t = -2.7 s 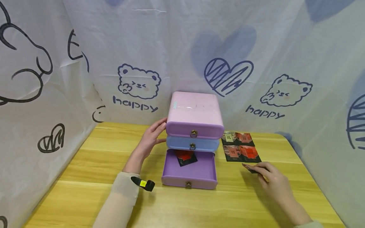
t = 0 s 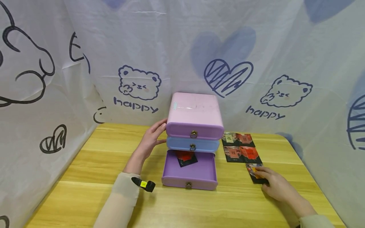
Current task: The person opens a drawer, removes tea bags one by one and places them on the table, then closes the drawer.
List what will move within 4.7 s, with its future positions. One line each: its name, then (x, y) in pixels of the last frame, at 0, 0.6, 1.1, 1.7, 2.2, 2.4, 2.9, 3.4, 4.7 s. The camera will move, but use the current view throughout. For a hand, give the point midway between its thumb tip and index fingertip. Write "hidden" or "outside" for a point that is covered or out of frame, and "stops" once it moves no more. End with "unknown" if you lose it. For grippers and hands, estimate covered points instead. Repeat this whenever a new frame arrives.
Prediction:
right hand: (253, 176) (253, 171) (240, 163) (220, 163) (208, 165) (205, 165) (198, 164) (192, 164) (182, 162)

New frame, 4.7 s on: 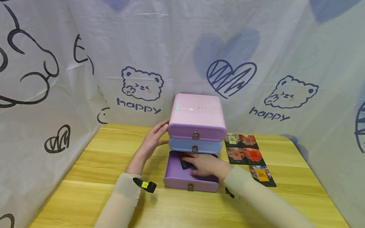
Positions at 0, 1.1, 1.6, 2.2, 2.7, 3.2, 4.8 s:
red and black tea bag: (188, 161) (189, 165) (188, 162) (191, 162) (195, 163) (202, 164) (238, 168)
right hand: (185, 164) (188, 163) (190, 161) (194, 158) (197, 160) (204, 162) (239, 167)

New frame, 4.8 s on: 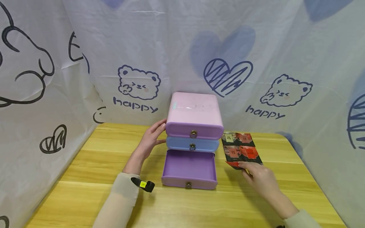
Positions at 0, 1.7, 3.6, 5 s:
red and black tea bag: (236, 165) (238, 171) stops
right hand: (236, 165) (234, 175) (232, 170) (186, 185)

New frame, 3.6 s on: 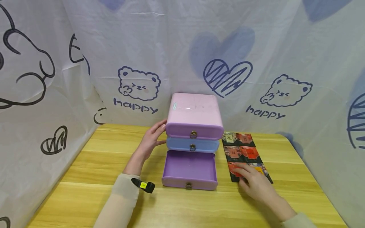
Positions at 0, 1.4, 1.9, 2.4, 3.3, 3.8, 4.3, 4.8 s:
purple plastic drawer: (190, 172) (190, 172) (190, 172) (190, 172) (190, 171) (191, 170) (191, 167) (191, 163)
right hand: (232, 171) (186, 186) (183, 190) (185, 190) (185, 187) (186, 183) (186, 177) (187, 171)

